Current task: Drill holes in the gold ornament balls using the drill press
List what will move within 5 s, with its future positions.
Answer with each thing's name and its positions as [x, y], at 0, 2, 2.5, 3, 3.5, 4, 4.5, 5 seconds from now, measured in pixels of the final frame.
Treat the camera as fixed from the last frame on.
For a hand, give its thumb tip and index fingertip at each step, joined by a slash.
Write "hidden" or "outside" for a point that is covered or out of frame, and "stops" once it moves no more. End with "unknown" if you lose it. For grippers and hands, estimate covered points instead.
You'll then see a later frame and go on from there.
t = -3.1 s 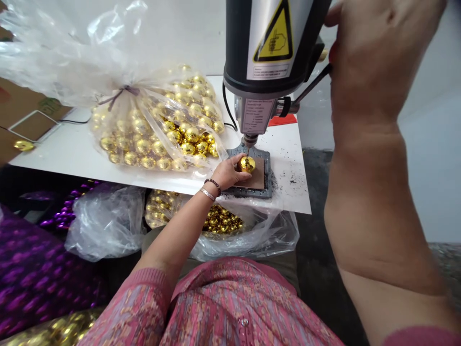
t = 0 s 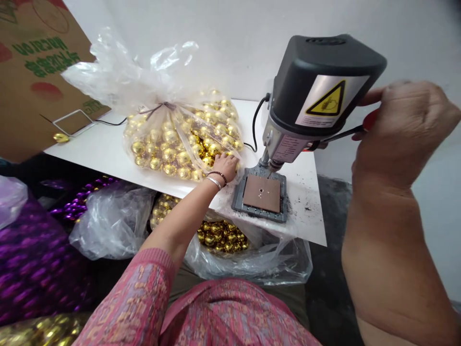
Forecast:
drill press lever with red knob: [349, 133] [343, 119] [346, 143] [343, 145] [346, 140] [346, 139] [346, 140] [340, 151]
left hand: [234, 170]/[236, 164] [265, 194]/[260, 176] [264, 195]/[262, 178] [265, 193]/[263, 176] [267, 191]/[265, 178] [266, 185]/[265, 181] [265, 194]/[263, 177] [265, 194]/[264, 177]
right hand: [399, 93]/[352, 101] [384, 60]/[345, 85] [400, 111]/[358, 112] [399, 119]/[355, 119] [399, 108]/[355, 112] [398, 102]/[354, 112] [400, 99]/[355, 112] [374, 144]/[348, 132]

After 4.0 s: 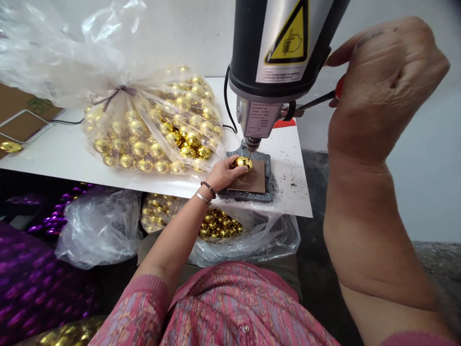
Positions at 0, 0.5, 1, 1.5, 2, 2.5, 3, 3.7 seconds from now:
gold ornament ball: [243, 164] [248, 168] [248, 168] [249, 168] [248, 169] [248, 168] [248, 168] [218, 205]
drill press lever with red knob: [319, 100] [319, 100] [313, 114] [305, 126] [303, 130] [301, 131] [311, 114] [320, 94]
left hand: [248, 167]/[247, 163] [249, 176]/[246, 159] [249, 176]/[246, 159] [250, 176]/[247, 159] [250, 176]/[247, 159] [250, 176]/[247, 159] [251, 176]/[247, 160] [220, 218]/[217, 194]
right hand: [374, 38]/[325, 63] [376, 33]/[327, 62] [348, 100]/[320, 90] [323, 135]/[310, 115] [316, 144]/[303, 125] [314, 147]/[301, 131] [344, 98]/[315, 92] [383, 13]/[324, 51]

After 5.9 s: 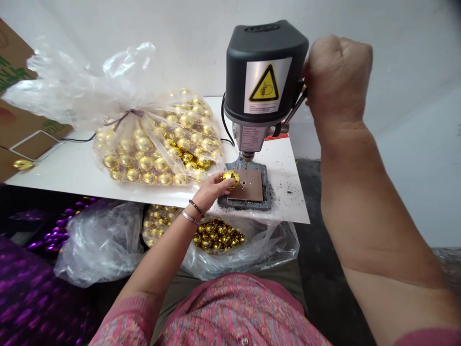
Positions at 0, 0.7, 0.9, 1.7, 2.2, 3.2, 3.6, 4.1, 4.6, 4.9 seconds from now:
gold ornament ball: [231, 180] [240, 177] [245, 177] [247, 178] [246, 179] [244, 182] [226, 219] hidden hidden hidden
gold ornament ball: hidden hidden hidden hidden hidden hidden hidden hidden [208, 173] [228, 181]
drill press lever with red knob: [296, 106] [296, 105] [296, 104] [290, 141] [287, 145] [297, 124] [300, 117] stops
left hand: [235, 179]/[233, 176] [246, 181]/[241, 174] [250, 185]/[245, 170] [251, 186]/[245, 170] [251, 186]/[247, 172] [249, 191]/[244, 174] [229, 217]/[230, 193] [205, 162]/[210, 157] [202, 163]/[208, 161] [233, 180]/[229, 173]
right hand: [321, 43]/[305, 74] [323, 37]/[300, 69] [326, 37]/[305, 68] [307, 148]/[296, 125] [301, 160]/[286, 141] unknown

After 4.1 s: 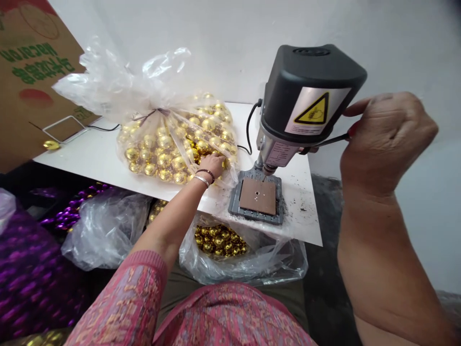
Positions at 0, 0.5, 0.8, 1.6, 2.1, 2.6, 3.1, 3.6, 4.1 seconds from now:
gold ornament ball: hidden [225, 178] [244, 189] [256, 187] [260, 188] [261, 189] [261, 189] [261, 189] [236, 224]
drill press lever with red knob: [333, 140] [331, 141] [333, 138] [328, 130] [334, 141] [321, 162] [317, 165] [322, 165] [335, 140]
left hand: [220, 166]/[226, 162] [221, 168]/[226, 166] [249, 189]/[244, 181] [260, 196]/[257, 178] [262, 198]/[259, 179] [263, 199]/[261, 180] [263, 198]/[261, 180] [263, 199]/[261, 181] [237, 217]/[239, 195]
right hand: [389, 103]/[341, 113] [388, 103]/[341, 114] [388, 96]/[343, 114] [378, 67]/[342, 94] [379, 107]/[343, 106] [334, 173]/[326, 150] [328, 180]/[317, 164] [343, 168]/[326, 152] [380, 102]/[340, 112]

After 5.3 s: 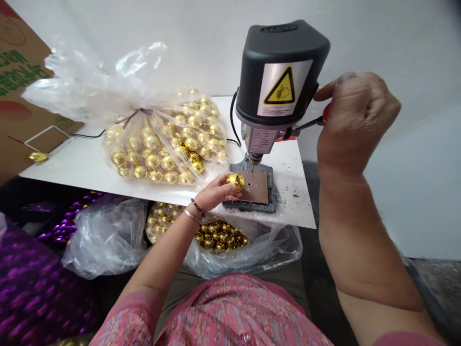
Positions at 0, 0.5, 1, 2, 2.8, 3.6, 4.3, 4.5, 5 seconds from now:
gold ornament ball: [235, 184] [236, 185] [243, 179] [251, 180] [252, 179] [246, 188] hidden hidden hidden
gold ornament ball: hidden hidden hidden hidden hidden hidden [200, 167] [212, 168] [237, 183]
drill press lever with red knob: [310, 124] [312, 115] [306, 111] [312, 116] [298, 148] [313, 117] [311, 117] [311, 116] [305, 113]
left hand: [237, 187]/[237, 176] [244, 194]/[238, 175] [249, 184]/[243, 174] [256, 188]/[251, 170] [256, 189]/[253, 172] [250, 200]/[248, 182] [201, 170]/[200, 163] [217, 175]/[214, 163] [239, 181]/[234, 177]
right hand: [349, 76]/[319, 111] [351, 51]/[315, 81] [342, 36]/[309, 72] [347, 59]/[312, 84] [308, 164]/[295, 145] [353, 62]/[319, 85] [358, 67]/[318, 88] [359, 68]/[318, 92] [344, 42]/[329, 79]

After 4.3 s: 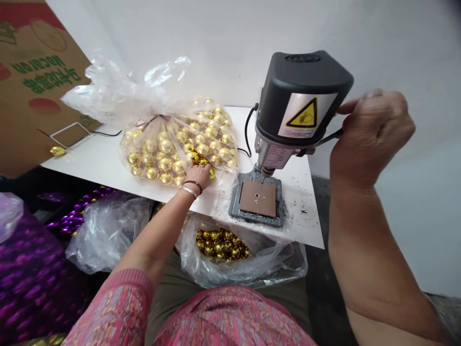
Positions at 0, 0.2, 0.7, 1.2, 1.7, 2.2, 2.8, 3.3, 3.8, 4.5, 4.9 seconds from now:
gold ornament ball: [210, 173] [223, 176] [246, 193] [254, 189] [260, 191] [260, 191] [261, 192] [261, 192] [226, 248] hidden hidden
drill press lever with red knob: [328, 138] [328, 137] [322, 135] [322, 133] [323, 133] [323, 161] [315, 169] [317, 163] [328, 145] stops
left hand: [210, 176]/[210, 169] [227, 184]/[224, 171] [249, 192]/[243, 187] [260, 192]/[251, 184] [264, 199]/[260, 182] [264, 200]/[260, 182] [265, 200]/[262, 186] [265, 200]/[261, 183] [227, 205]/[228, 190] [206, 161]/[205, 161] [215, 176]/[214, 176]
right hand: [379, 98]/[337, 113] [379, 99]/[336, 116] [365, 74]/[349, 106] [366, 67]/[340, 102] [363, 64]/[342, 102] [335, 157]/[327, 171] [315, 182]/[313, 182] [332, 171]/[324, 173] [368, 106]/[337, 124] [369, 110]/[341, 136] [373, 111]/[341, 138]

